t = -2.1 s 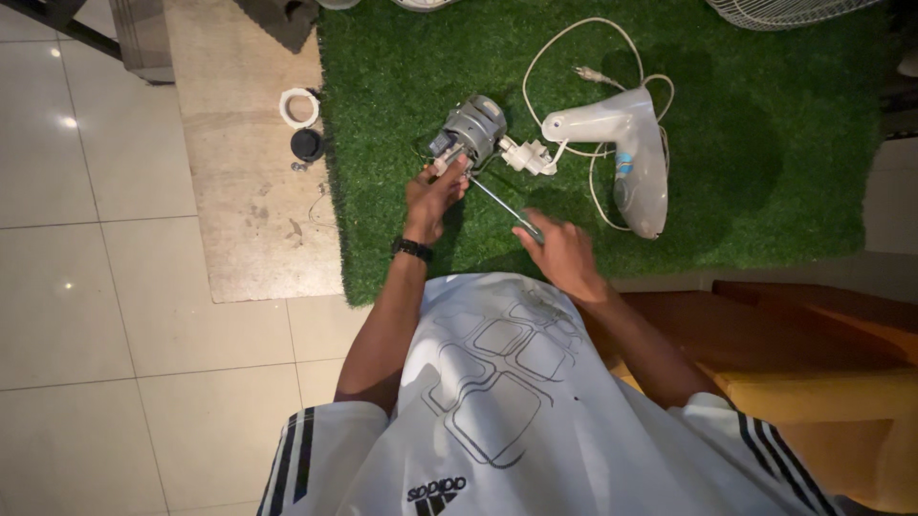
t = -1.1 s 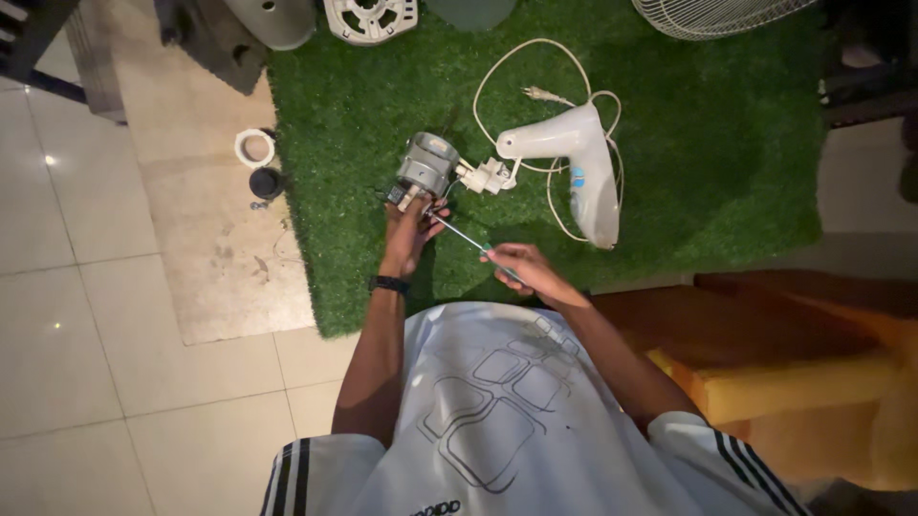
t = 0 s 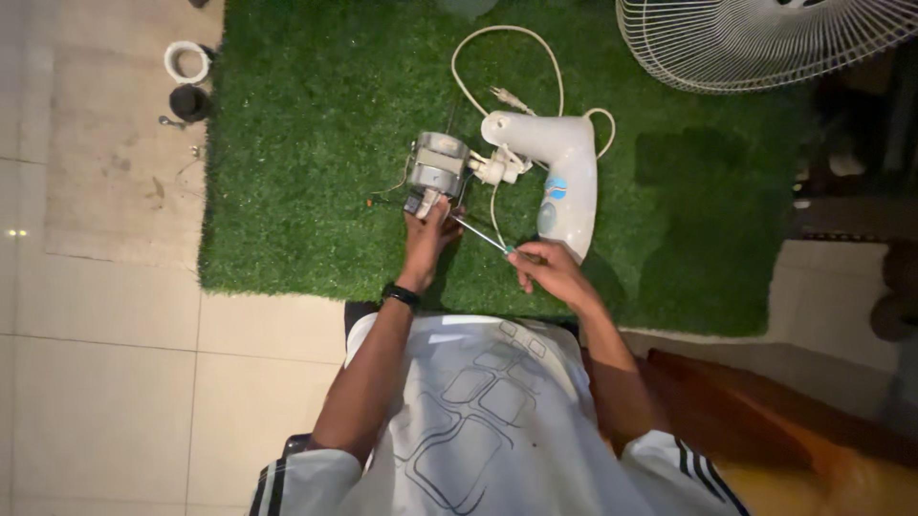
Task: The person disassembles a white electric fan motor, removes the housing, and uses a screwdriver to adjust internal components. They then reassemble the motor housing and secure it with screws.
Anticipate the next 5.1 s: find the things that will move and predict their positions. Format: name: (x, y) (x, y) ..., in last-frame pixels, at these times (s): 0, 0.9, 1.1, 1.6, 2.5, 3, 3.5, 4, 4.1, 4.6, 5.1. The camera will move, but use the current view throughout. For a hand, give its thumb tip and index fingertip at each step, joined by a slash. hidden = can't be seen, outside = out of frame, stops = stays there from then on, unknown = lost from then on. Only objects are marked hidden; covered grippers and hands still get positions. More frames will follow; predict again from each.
green-handled screwdriver: (501, 247) (496, 250) (497, 239) (509, 226) (504, 231) (498, 237) (494, 231) (496, 232) (496, 234) (515, 214) (522, 202)
metal fan motor: (438, 168) (438, 170) (439, 160) (447, 142) (443, 155) (433, 165) (430, 172) (435, 165) (437, 167) (447, 170) (445, 169)
left hand: (442, 202)/(433, 197) (425, 195)/(435, 192) (428, 185)/(434, 183) (440, 177)/(437, 176) (439, 178)/(438, 177) (425, 180)/(433, 186) (444, 215)/(411, 189) (433, 222)/(433, 180) (431, 215)/(443, 172) (443, 226)/(449, 174) (448, 211)/(433, 143)
right hand: (511, 258)/(516, 273) (504, 262)/(505, 266) (507, 255)/(507, 257) (516, 248)/(515, 243) (511, 249)/(511, 241) (509, 257)/(517, 235) (502, 244)/(509, 229) (508, 246)/(515, 228) (509, 246)/(516, 228) (528, 218)/(542, 205) (536, 204)/(550, 193)

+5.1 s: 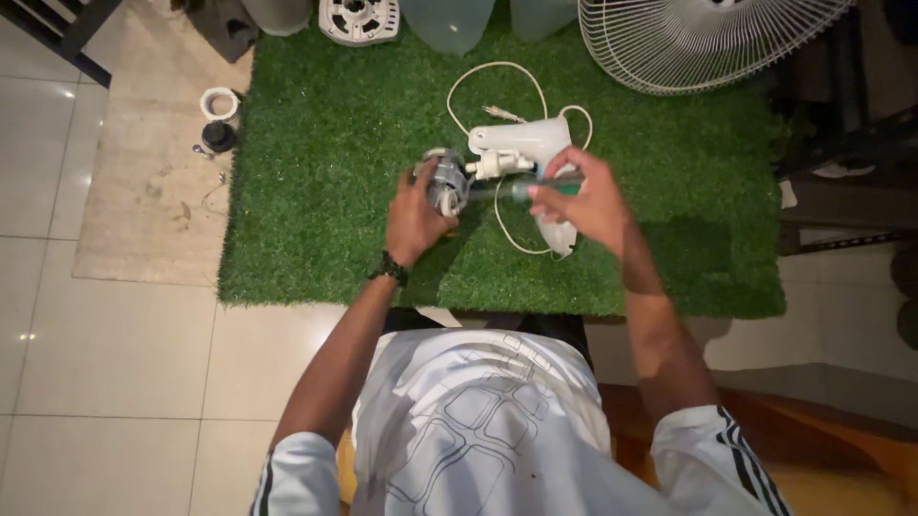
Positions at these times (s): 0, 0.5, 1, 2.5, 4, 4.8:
green-handled screwdriver: (519, 191) (485, 142) (469, 157) (410, 166) (355, 189) (341, 198)
metal fan motor: (445, 182) (429, 193) (423, 197) (411, 210) (402, 226) (405, 217)
white plastic pivot joint: (499, 165) (464, 152) (433, 154) (379, 161) (379, 161) (434, 153)
left hand: (450, 223)/(432, 159) (427, 225)/(403, 181) (421, 220)/(397, 196) (423, 221)/(398, 199) (384, 215)/(376, 189) (367, 210)/(368, 186)
right hand: (532, 190)/(544, 180) (485, 152)/(496, 129) (459, 129)/(471, 133) (385, 132)/(402, 167) (332, 234)/(316, 181) (429, 190)/(430, 189)

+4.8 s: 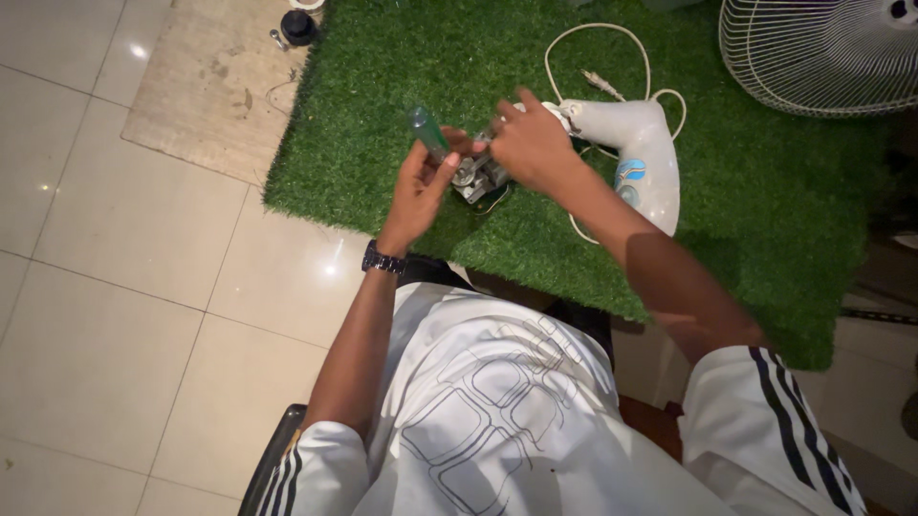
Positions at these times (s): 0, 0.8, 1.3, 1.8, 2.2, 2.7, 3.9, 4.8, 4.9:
green-handled screwdriver: (432, 139) (454, 149) (445, 146) (461, 145) (455, 146) (443, 144) (459, 129) (427, 139) (435, 134)
left hand: (456, 159)/(461, 133) (469, 168)/(464, 112) (440, 137)/(464, 127) (464, 148)/(480, 136) (466, 153)/(467, 131) (466, 131)/(439, 125) (470, 136)/(465, 103) (446, 142)/(426, 109) (444, 143)/(434, 110)
right hand: (514, 153)/(515, 152) (501, 158)/(502, 158) (498, 160)/(499, 160) (491, 165)/(495, 158) (498, 172)/(493, 164) (497, 169)/(493, 162) (498, 176)/(494, 169) stops

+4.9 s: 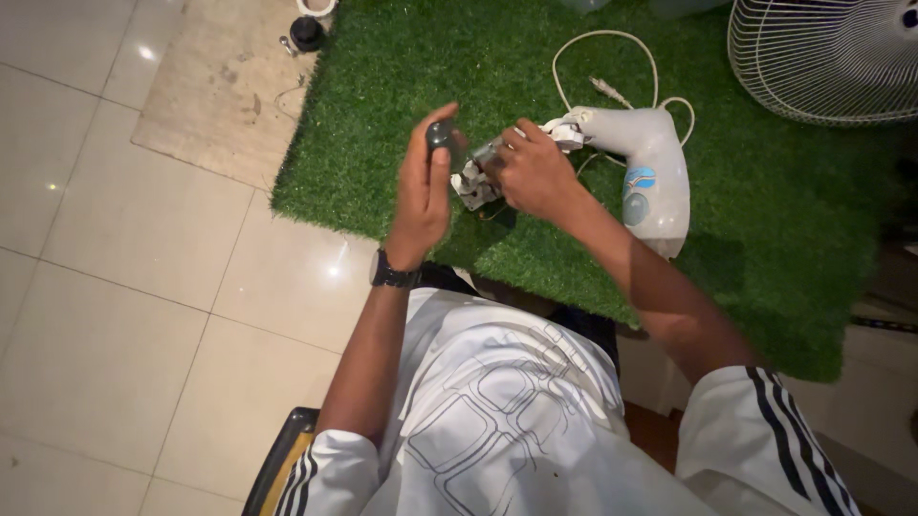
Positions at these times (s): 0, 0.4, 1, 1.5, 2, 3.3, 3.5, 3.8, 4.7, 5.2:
green-handled screwdriver: (440, 140) hidden hidden hidden hidden (438, 132) (443, 131) (416, 131) (261, 93) (238, 129)
left hand: (450, 150)/(440, 117) (485, 149)/(453, 120) (460, 161)/(446, 120) (467, 161)/(474, 134) (460, 154)/(424, 129) (469, 133)/(446, 105) (469, 139)/(444, 116) (452, 115)/(432, 105) (185, 88)/(210, 84) (172, 136)/(191, 126)

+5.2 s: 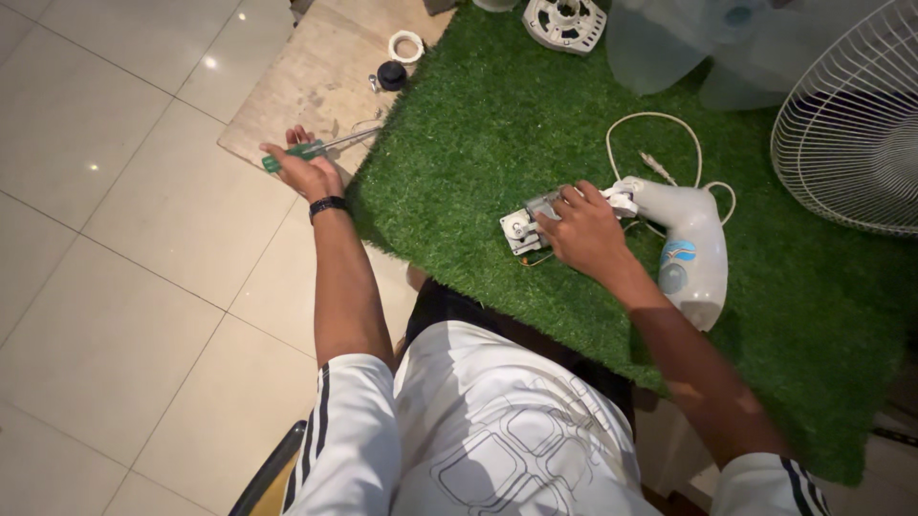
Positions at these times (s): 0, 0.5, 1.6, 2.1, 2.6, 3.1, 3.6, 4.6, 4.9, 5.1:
green-handled screwdriver: (316, 148) (311, 137) (385, 158) (506, 201) (498, 203) (502, 204) (494, 209) (523, 222) (530, 229) (531, 232)
metal fan motor: (535, 222) (533, 222) (528, 219) (532, 209) (541, 211) (543, 211) (560, 213) (574, 228) (576, 232) (582, 234)
white plastic pivot joint: (618, 201) (616, 203) (615, 198) (612, 185) (582, 192) (590, 190) (624, 202) (640, 241) (638, 247) (639, 253)
left hand: (261, 146)/(277, 140) (288, 132)/(276, 137) (388, 176)/(379, 160) (514, 219)/(496, 205) (521, 225)/(496, 213) (531, 238)/(497, 211) (535, 237)/(508, 219) (555, 258)/(527, 225) (558, 264)/(530, 230) (556, 262)/(531, 237)
right hand: (542, 233)/(539, 217) (544, 236)/(540, 218) (538, 228)/(537, 214) (556, 221)/(538, 219) (586, 206)/(575, 170) (588, 206)/(588, 169) (617, 219)/(624, 185) (633, 256)/(641, 229) (636, 262)/(646, 236) (627, 266)/(647, 241)

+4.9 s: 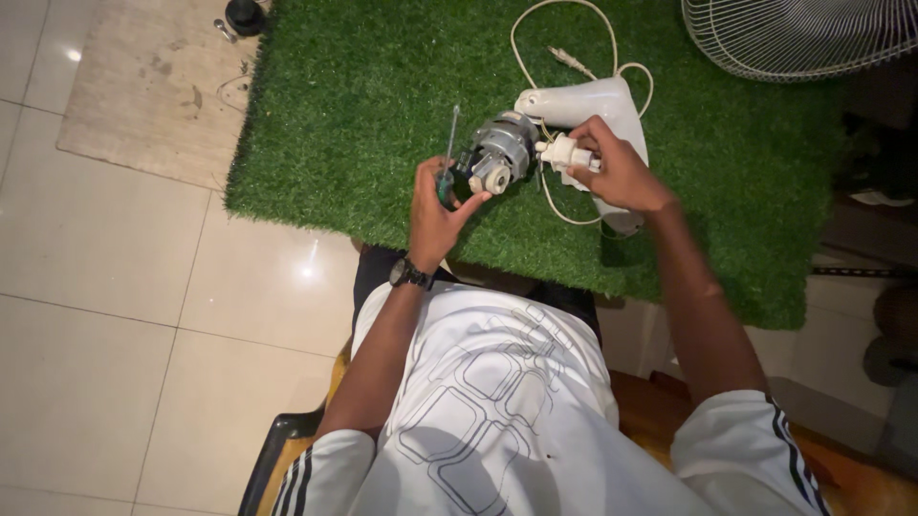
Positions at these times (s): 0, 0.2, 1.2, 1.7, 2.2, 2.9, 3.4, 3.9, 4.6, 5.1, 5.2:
green-handled screwdriver: (449, 163) (451, 166) (504, 127) (496, 129) (490, 129) (495, 133) (496, 134) (482, 129) (703, 176) (672, 186) (672, 186)
metal fan motor: (499, 155) (505, 155) (511, 161) (508, 162) (502, 163) (506, 164) (508, 162) (516, 161) (513, 169) (515, 172) (511, 165)
white plastic pivot joint: (568, 155) (570, 161) (554, 171) (552, 177) (555, 177) (555, 181) (560, 180) (574, 178) (580, 175) (568, 176) (562, 170)
left hand: (488, 195)/(450, 164) (485, 193)/(453, 172) (531, 178)/(487, 136) (527, 177)/(483, 139) (522, 179)/(474, 140) (527, 178)/(477, 145) (528, 173)/(478, 141) (511, 149)/(487, 141) (514, 153)/(491, 169) (540, 161)/(514, 164) (541, 156)/(516, 156)
right hand: (569, 172)/(574, 141) (561, 178)/(576, 146) (546, 189)/(559, 157) (542, 192)/(566, 152) (555, 192)/(565, 157) (559, 194)/(570, 161) (563, 188)/(570, 159) (564, 205)/(588, 159) (693, 191)/(704, 186) (560, 203)/(580, 137) (557, 205)/(574, 138)

